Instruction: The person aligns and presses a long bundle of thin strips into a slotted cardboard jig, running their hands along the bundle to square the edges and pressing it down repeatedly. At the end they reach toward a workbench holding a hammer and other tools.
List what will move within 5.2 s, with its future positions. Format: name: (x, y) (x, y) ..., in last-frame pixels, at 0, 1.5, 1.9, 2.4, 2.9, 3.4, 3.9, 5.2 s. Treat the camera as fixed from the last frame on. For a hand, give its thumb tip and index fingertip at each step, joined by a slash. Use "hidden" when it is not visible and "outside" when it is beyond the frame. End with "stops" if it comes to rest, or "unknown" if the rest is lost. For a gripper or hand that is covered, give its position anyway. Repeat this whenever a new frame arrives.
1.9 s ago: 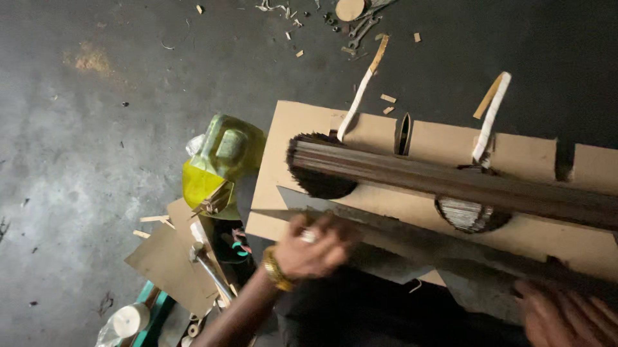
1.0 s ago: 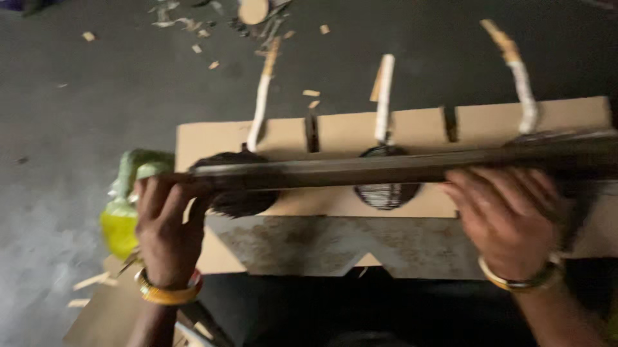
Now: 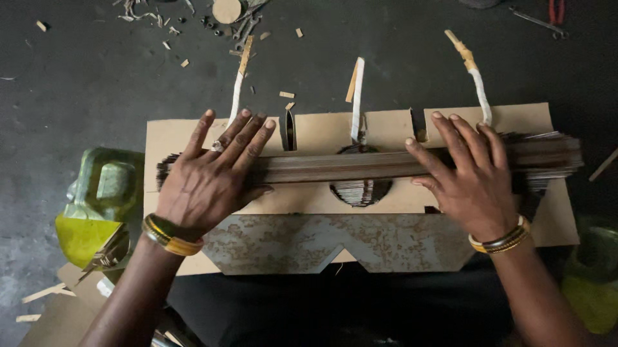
notched trapezoid steel lamination: (340, 237) (340, 238) (347, 241) (409, 216) (422, 192) (411, 190) (441, 194) (441, 189)
left hand: (274, 192)/(269, 122) (331, 271)/(309, 215) (298, 264)/(306, 240) (342, 238)/(353, 217) (384, 197)/(399, 177) (387, 205)/(394, 184) (381, 206)/(392, 186) (404, 204)/(419, 178)
right hand: (410, 184)/(405, 142) (366, 271)/(380, 207) (375, 263)/(395, 237) (583, 186)/(561, 181) (603, 164)/(586, 158) (603, 162)/(591, 153) outside/(611, 162) outside/(616, 152)

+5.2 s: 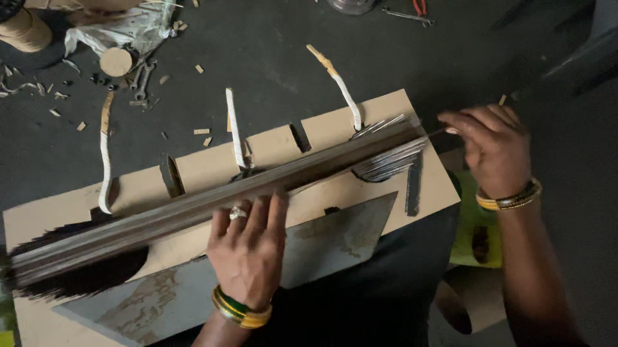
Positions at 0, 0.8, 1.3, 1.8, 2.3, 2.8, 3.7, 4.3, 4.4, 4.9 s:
notched trapezoid steel lamination: (288, 195) (279, 187) (256, 192) (250, 196) hidden hidden hidden hidden hidden hidden
notched trapezoid steel lamination: (288, 251) (288, 251) (288, 251) (288, 251) (226, 274) (228, 269) (200, 241) (194, 234) (187, 233) (121, 240)
left hand: (272, 216)/(276, 188) (232, 214)/(233, 194) (207, 214)/(177, 171) (198, 219)/(169, 177) (241, 287)/(222, 236) (249, 303)/(213, 249) outside outside outside outside
right hand: (459, 124)/(445, 117) (416, 146)/(409, 132) (346, 174)/(317, 147) (335, 178)/(305, 155) (294, 241)/(285, 201) (276, 293)/(276, 217) (329, 228)/(328, 213) (332, 220)/(332, 206) (332, 219)/(332, 205) (292, 203)/(294, 187)

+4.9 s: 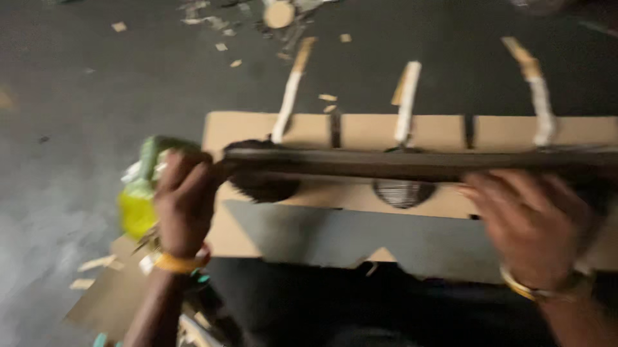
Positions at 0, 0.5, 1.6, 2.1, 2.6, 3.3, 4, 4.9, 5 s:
notched trapezoid steel lamination: (372, 178) (379, 183) (380, 175) (387, 178) (388, 177) hidden hidden hidden hidden
notched trapezoid steel lamination: (379, 233) (379, 233) (379, 233) (379, 233) (379, 233) (388, 234) (391, 239) (459, 191) (461, 187)
left hand: (222, 174)/(226, 165) (238, 178)/(238, 176) (322, 182)/(330, 120) (332, 186)/(340, 119) (335, 187)/(345, 124) (370, 272)/(356, 210) (347, 260)/(356, 229) (412, 196)/(447, 178) (415, 190)/(463, 173)
right hand: (467, 202)/(479, 188) (458, 191)/(465, 171) (463, 190)/(448, 157) (468, 191)/(454, 156) (466, 187)/(463, 157) (405, 267)/(423, 210) (410, 269)/(434, 232) outside outside

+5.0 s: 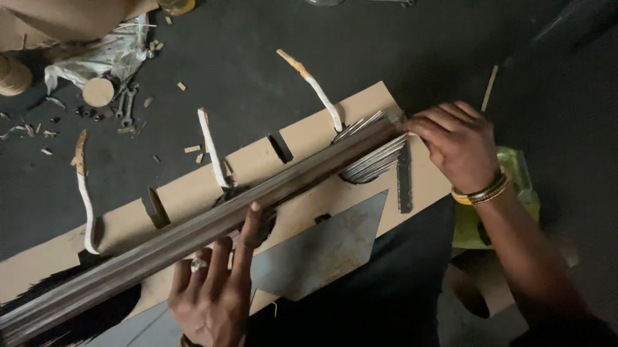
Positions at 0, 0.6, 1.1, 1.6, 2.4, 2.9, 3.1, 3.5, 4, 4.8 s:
notched trapezoid steel lamination: (266, 212) (255, 212) (236, 219) (219, 228) hidden hidden hidden hidden hidden hidden
notched trapezoid steel lamination: (268, 268) (268, 268) (268, 268) (268, 268) (258, 271) (270, 266) (271, 268) (264, 292) (267, 278) (269, 216)
left hand: (220, 242)/(252, 203) (205, 244)/(203, 236) (185, 246)/(154, 212) (161, 250)/(124, 216) (164, 323)/(175, 294) (253, 320)/(215, 276) (257, 320)/(221, 279) outside/(217, 297) (226, 295)/(225, 267) (225, 237)/(244, 209)
right hand: (421, 121)/(408, 122) (408, 136)/(405, 127) (377, 168)/(359, 119) (358, 166)/(320, 154) (314, 243)/(293, 233) (294, 308)/(276, 237) (291, 300)/(278, 238) (295, 311)/(286, 256) (325, 238)/(300, 228) (423, 122)/(409, 124)

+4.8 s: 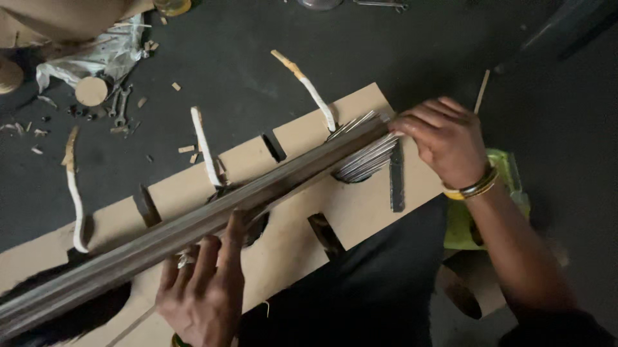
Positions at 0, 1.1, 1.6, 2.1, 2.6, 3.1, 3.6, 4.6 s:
notched trapezoid steel lamination: (261, 214) (258, 226) (264, 218) (254, 211) (264, 200) (243, 208) (236, 215) (229, 218)
knife with tape-wrapped handle: (397, 177) (397, 177) (397, 177) (397, 177) (397, 177) (397, 177) (398, 178) (316, 211)
left hand: (216, 234)/(235, 206) (230, 245)/(248, 209) (234, 234)/(252, 204) (219, 235)/(215, 220) (208, 231)/(204, 224) (200, 238)/(197, 218) (227, 223)/(204, 222) (207, 224)/(203, 227)
right hand: (411, 123)/(397, 125) (421, 118)/(411, 119) (418, 120)/(411, 121) (405, 132)/(401, 120) (397, 136)/(395, 126) (414, 163)/(403, 151) (405, 184)/(375, 176) (326, 207)/(329, 197)

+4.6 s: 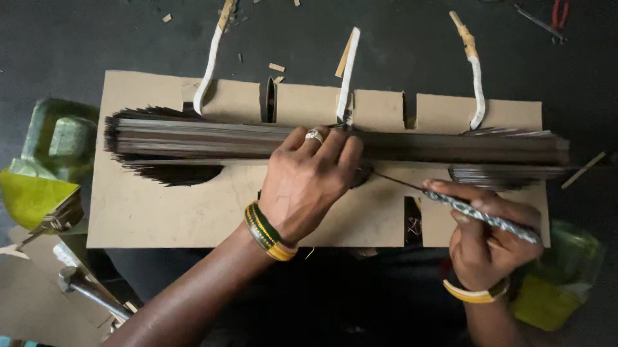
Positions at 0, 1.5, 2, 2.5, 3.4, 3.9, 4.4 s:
notched trapezoid steel lamination: (377, 164) (354, 159) (344, 157) (340, 160) hidden hidden hidden
knife with tape-wrapped handle: (456, 203) (400, 219) (400, 219) (400, 219) (400, 219) hidden hidden
left hand: (342, 157)/(340, 157) (278, 137)/(279, 98) (258, 130)/(274, 97) (267, 148)/(271, 99) unknown
right hand: (465, 205)/(481, 198) (460, 182)/(444, 136) (449, 174)/(415, 155) (433, 171)/(400, 159) (399, 175)/(425, 124) (420, 140)/(422, 137) (426, 143)/(432, 125)

